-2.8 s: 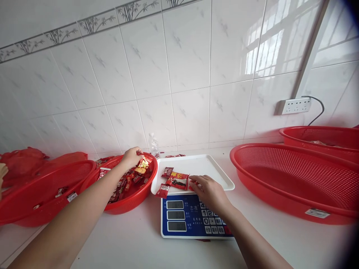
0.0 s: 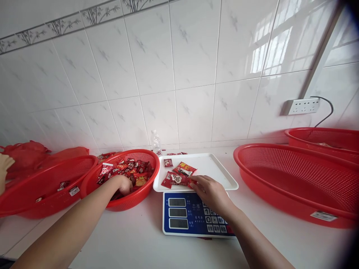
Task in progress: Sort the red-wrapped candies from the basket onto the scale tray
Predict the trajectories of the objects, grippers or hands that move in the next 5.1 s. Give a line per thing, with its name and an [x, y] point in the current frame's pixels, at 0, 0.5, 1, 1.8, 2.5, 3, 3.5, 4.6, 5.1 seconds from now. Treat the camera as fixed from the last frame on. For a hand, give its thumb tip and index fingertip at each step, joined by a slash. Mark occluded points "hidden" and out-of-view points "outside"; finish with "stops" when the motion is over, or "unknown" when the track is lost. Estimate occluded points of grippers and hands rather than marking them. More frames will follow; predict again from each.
small orange-red candy: hidden [133, 164] [170, 150] [172, 163] [168, 173] [164, 184] [151, 172] [157, 175] [159, 175]
small orange-red candy: [191, 182] [194, 182] [195, 182] [198, 182] [204, 180] [186, 174] hidden hidden [165, 188]
dark red snack packet: [179, 179] [179, 179] [179, 179] [179, 179] [179, 179] [179, 179] [179, 179] [177, 170] [197, 148]
right hand: [192, 182]/[187, 179] [192, 183]/[187, 179] [192, 182]/[187, 179] [192, 183]/[186, 179] [192, 182]/[189, 169] [191, 182]/[187, 181] [166, 181]/[166, 170] [170, 176]/[173, 168] [189, 150]/[191, 150]

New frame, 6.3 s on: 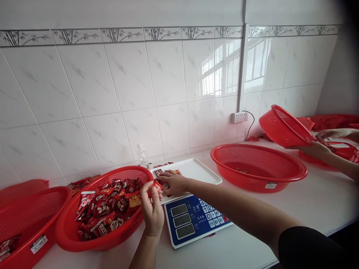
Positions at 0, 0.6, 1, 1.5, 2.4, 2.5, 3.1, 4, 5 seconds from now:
red and yellow snack packet: [173, 173] [177, 171] [212, 153] [260, 173] stops
small orange-red candy: [158, 185] [159, 186] [160, 186] [157, 186] [161, 186] [161, 186] [165, 187] [176, 193] [181, 195]
left hand: [154, 188]/[153, 182] [156, 188]/[155, 183] [156, 188]/[155, 183] [153, 189]/[153, 184] [157, 189]/[157, 183] [157, 188]/[157, 184] [161, 190]/[160, 184] [170, 192]/[174, 192] [183, 196]/[183, 201]
right hand: [159, 196]/[155, 178] [171, 168]/[170, 162] [206, 146]/[207, 139] [190, 178]/[187, 164] [159, 183]/[160, 180] [160, 183]/[161, 179] [191, 155]/[195, 158] [173, 196]/[171, 195] [180, 198]/[190, 206]

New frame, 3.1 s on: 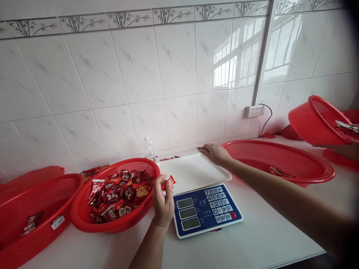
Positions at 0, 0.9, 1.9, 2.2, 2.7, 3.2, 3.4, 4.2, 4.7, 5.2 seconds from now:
small orange-red candy: [171, 180] [183, 186] [188, 189] [189, 190] [188, 187] [187, 186] [183, 185] [185, 185] [189, 187] [190, 187]
left hand: [168, 182]/[167, 177] [176, 185]/[180, 185] [190, 190]/[190, 195] [184, 187]/[187, 197] [183, 185]/[186, 193] [183, 184]/[185, 190] [180, 182]/[182, 185] [186, 188]/[182, 181] [187, 189]/[184, 183] [185, 187]/[187, 191]
right hand: [199, 149]/[203, 152] [180, 189]/[177, 188] [187, 191]/[197, 200] [187, 192]/[194, 202] [188, 189]/[188, 198] [187, 188]/[187, 194] [187, 187]/[184, 190] [188, 184]/[187, 185] [187, 187]/[191, 191] [188, 188]/[191, 192]

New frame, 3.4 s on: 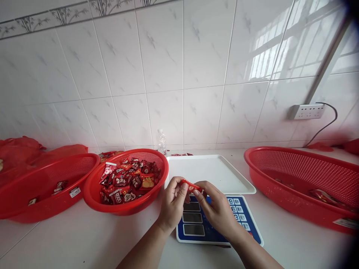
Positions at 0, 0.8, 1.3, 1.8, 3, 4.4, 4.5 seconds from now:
small orange-red candy: [191, 186] [193, 187] [197, 190] [198, 191] [190, 185] stops
left hand: [187, 183]/[189, 186] [193, 191]/[190, 182] [194, 192]/[192, 184] [193, 189]/[194, 194] [192, 189]/[186, 177] [190, 189]/[190, 180] [189, 189]/[191, 180]
right hand: [195, 190]/[190, 192] [197, 187]/[195, 188] [195, 190]/[198, 195] [196, 191]/[199, 197] [201, 188]/[195, 189] [197, 185]/[193, 184] [194, 187]/[190, 185]

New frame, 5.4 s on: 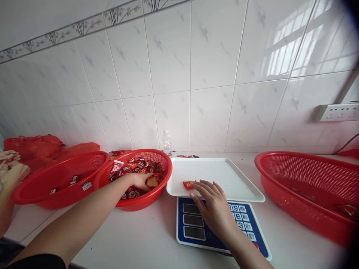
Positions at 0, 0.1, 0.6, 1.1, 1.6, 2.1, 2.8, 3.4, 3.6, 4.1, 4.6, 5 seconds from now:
bunch of red and white candy packets: hidden hidden hidden hidden [146, 161] [182, 169] [186, 176] stops
orange and red-white candies: hidden hidden hidden hidden hidden hidden hidden hidden hidden hidden [136, 177] [186, 168]
right hand: [192, 193]/[189, 186] [192, 192]/[189, 185] [193, 191]/[189, 185] [194, 191]/[189, 186] [192, 194]/[187, 186] [193, 192]/[188, 186] [193, 193]/[189, 185] [193, 192]/[189, 185] [193, 192]/[189, 185] [192, 193]/[190, 187] [194, 191]/[190, 185] [204, 184]/[201, 178]

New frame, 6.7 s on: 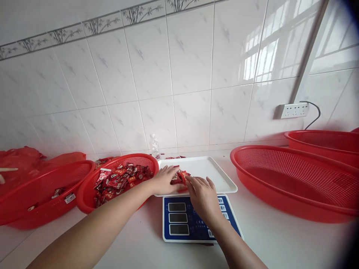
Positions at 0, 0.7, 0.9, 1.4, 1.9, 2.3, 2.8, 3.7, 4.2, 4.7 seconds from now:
bunch of red and white candy packets: [177, 179] [181, 169] hidden hidden hidden hidden hidden hidden hidden hidden
orange and red-white candies: [183, 176] [179, 160] [185, 148] [276, 172] stops
left hand: [185, 185]/[181, 167] [179, 162]/[179, 163] [187, 151]/[185, 154] [280, 147]/[260, 148] [217, 169]/[208, 159] [210, 180]/[203, 172] [207, 184]/[202, 177] [206, 180]/[201, 169] [146, 184]/[148, 177] [138, 199]/[145, 188]
right hand: [189, 181]/[183, 179] [202, 170]/[194, 170] [185, 183]/[179, 181] [170, 196]/[169, 197] [175, 195]/[169, 195] [173, 204]/[169, 209] [173, 208]/[167, 214] [200, 163]/[191, 168] unknown

